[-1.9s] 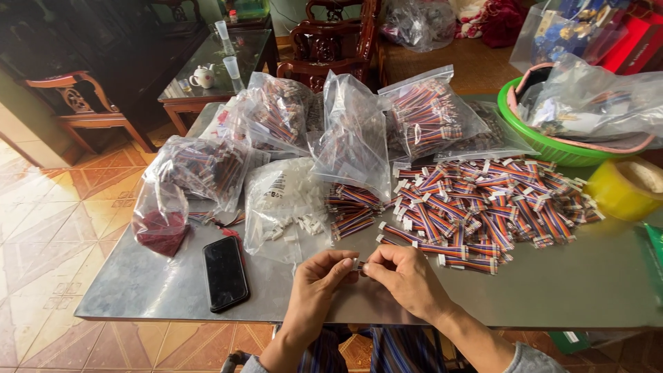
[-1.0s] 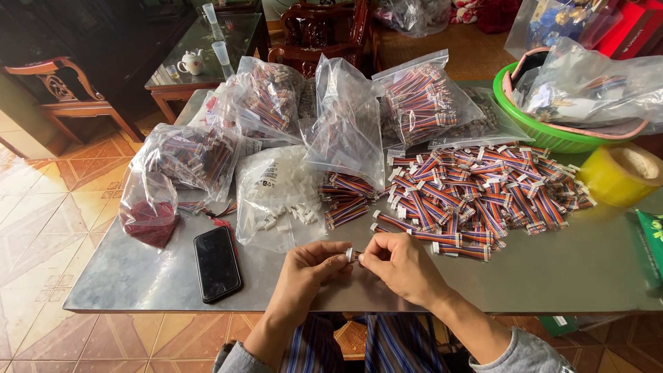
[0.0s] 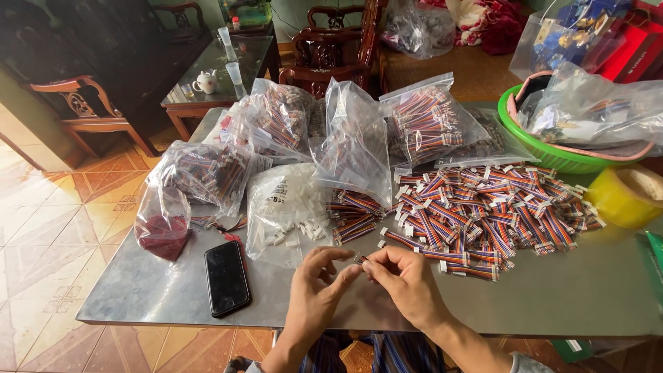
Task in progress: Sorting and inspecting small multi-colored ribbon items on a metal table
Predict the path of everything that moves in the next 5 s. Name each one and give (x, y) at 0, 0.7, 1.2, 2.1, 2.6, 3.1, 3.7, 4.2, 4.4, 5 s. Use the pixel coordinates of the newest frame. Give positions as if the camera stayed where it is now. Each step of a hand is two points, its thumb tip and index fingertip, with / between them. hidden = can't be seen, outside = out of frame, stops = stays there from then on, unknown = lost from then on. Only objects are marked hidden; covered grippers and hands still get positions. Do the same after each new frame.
left hand: (359, 268)/(355, 259) (353, 262)/(352, 275) (344, 271)/(344, 271) (350, 264)/(357, 258) (351, 262)/(357, 260) (349, 262)/(357, 259) (349, 261)/(355, 258) (354, 267)/(360, 264) (357, 275)/(363, 265) (354, 273)/(361, 266)

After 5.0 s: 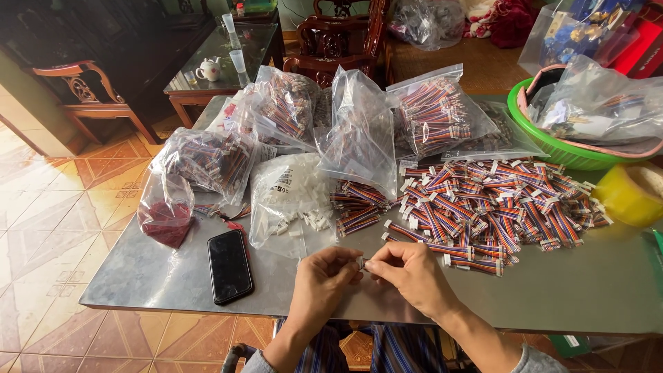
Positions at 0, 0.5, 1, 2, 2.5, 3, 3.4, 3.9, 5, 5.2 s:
multi-colored ribbon cable: (367, 263) (373, 264) (364, 263) (370, 264) (406, 246) (405, 247) (408, 250) (414, 254) stops
multi-colored ribbon cable: hidden hidden hidden hidden hidden (359, 210) (369, 250) (369, 256) (366, 286) (367, 286)
small white plastic connector: (360, 263) (359, 265) (353, 261) (381, 248) (393, 242) stops
left hand: (357, 264)/(363, 257) (357, 265)/(362, 259) (351, 252)/(353, 267) (355, 255)/(355, 272) (357, 238)/(350, 217) (345, 219)/(353, 218) (364, 268)/(353, 248) (364, 278)/(352, 244) (362, 264)/(357, 265) (364, 267)/(356, 270)
right hand: (368, 264)/(370, 274) (368, 269)/(371, 277) (361, 269)/(362, 267) (358, 264)/(363, 279) (393, 251)/(411, 248) (393, 252)/(411, 247) (364, 266)/(365, 266) (360, 262)/(364, 268) (359, 272)/(369, 286) (360, 274)/(368, 288)

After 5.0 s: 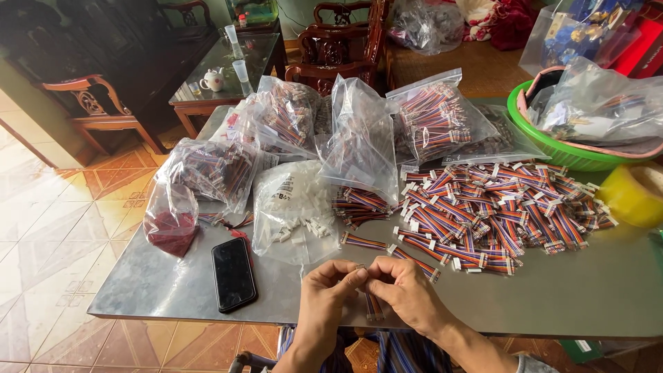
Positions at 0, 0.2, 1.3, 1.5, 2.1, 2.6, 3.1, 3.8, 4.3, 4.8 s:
multi-colored ribbon cable: (370, 294) (371, 294) (363, 267) (362, 268) (361, 270) (370, 266) (371, 264) (372, 265) (378, 273) (375, 272)
small white plastic connector: hidden hidden hidden hidden hidden hidden (358, 258) (362, 262) (369, 269) (367, 272)
left hand: (365, 272)/(360, 273) (367, 274)/(360, 278) (357, 263)/(357, 266) (359, 263)/(356, 271) (306, 246)/(303, 228) (315, 240)/(316, 236) (353, 258)/(357, 252) (358, 261)/(363, 254) (363, 273)/(369, 261) (362, 273)/(367, 267)
right hand: (363, 280)/(373, 294) (363, 282)/(372, 296) (361, 271)/(363, 280) (362, 270)/(361, 278) (362, 274)/(366, 284) (367, 269)/(372, 279) (374, 266)/(371, 271) (374, 267)/(375, 276) (378, 273)/(382, 286) (373, 271)/(376, 283)

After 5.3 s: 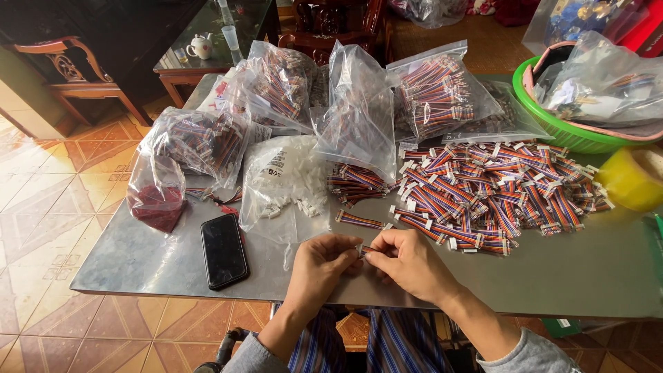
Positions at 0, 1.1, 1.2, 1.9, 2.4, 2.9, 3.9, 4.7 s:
multi-colored ribbon cable: (373, 251) (366, 248) (367, 249) (422, 235) (423, 237) stops
multi-colored ribbon cable: (359, 221) (359, 221) (359, 221) (369, 222) (355, 223) (365, 233) (364, 273) (355, 245)
small white plastic connector: (360, 250) (355, 245) (356, 246) (409, 230) (404, 228) (398, 225) stops
left hand: (356, 251)/(361, 243) (352, 237)/(350, 256) (352, 238)/(350, 257) (345, 243)/(357, 213) (337, 238)/(341, 211) (361, 255)/(343, 231) (358, 249)/(357, 252) (352, 239)/(350, 252)
right hand: (367, 255)/(372, 264) (356, 255)/(365, 266) (357, 253)/(364, 265) (412, 240)/(421, 241) (384, 233)/(391, 239) (356, 247)/(359, 254) (349, 260)/(352, 267) (355, 249)/(355, 256)

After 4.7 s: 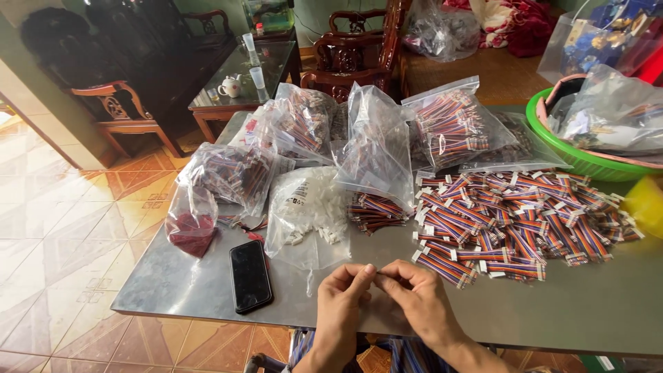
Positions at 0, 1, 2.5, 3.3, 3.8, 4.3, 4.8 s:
left hand: (372, 267)/(371, 281) (334, 252)/(337, 239) (374, 275)/(379, 269) (376, 281)/(381, 273) (374, 283)/(381, 275) (371, 267)/(378, 278) (376, 271)/(379, 285)
right hand: (375, 278)/(375, 285) (384, 273)/(390, 285) (387, 279)/(393, 293) (385, 280)/(390, 291) (384, 285)/(390, 295) (380, 276)/(383, 284) (383, 274)/(385, 287)

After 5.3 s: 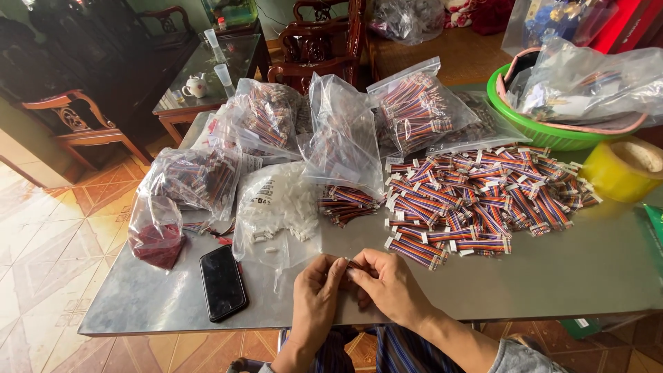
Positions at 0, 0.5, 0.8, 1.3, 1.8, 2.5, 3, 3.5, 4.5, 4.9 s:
multi-colored ribbon cable: (357, 266) (393, 237) (393, 237) (393, 237) (400, 231) (402, 246) stops
multi-colored ribbon cable: hidden hidden hidden hidden hidden (350, 255) (359, 260) (357, 288) (359, 294) (363, 295)
small white plastic connector: (348, 262) (383, 234) (382, 235) (384, 234) (389, 228) (383, 231) stops
bunch of multi-colored ribbon cables: (347, 203) (347, 203) (356, 199) (356, 213) (349, 208) (341, 210) stops
left hand: (343, 260)/(348, 275) (347, 232)/(354, 222) (360, 218)/(348, 184) (332, 212)/(336, 226) (350, 242)/(357, 238) (350, 275)/(335, 249) (361, 287)/(343, 245) (352, 269)/(346, 269) (351, 269)/(349, 273) (355, 271)/(353, 273)
right hand: (347, 269)/(355, 283) (386, 234)/(396, 242) (386, 237)/(396, 240) (385, 234)/(397, 240) (394, 234)/(400, 228) (346, 273)/(344, 276) (352, 271)/(355, 278) (345, 277)/(349, 286) (348, 280)/(351, 293) (350, 281)/(360, 295)

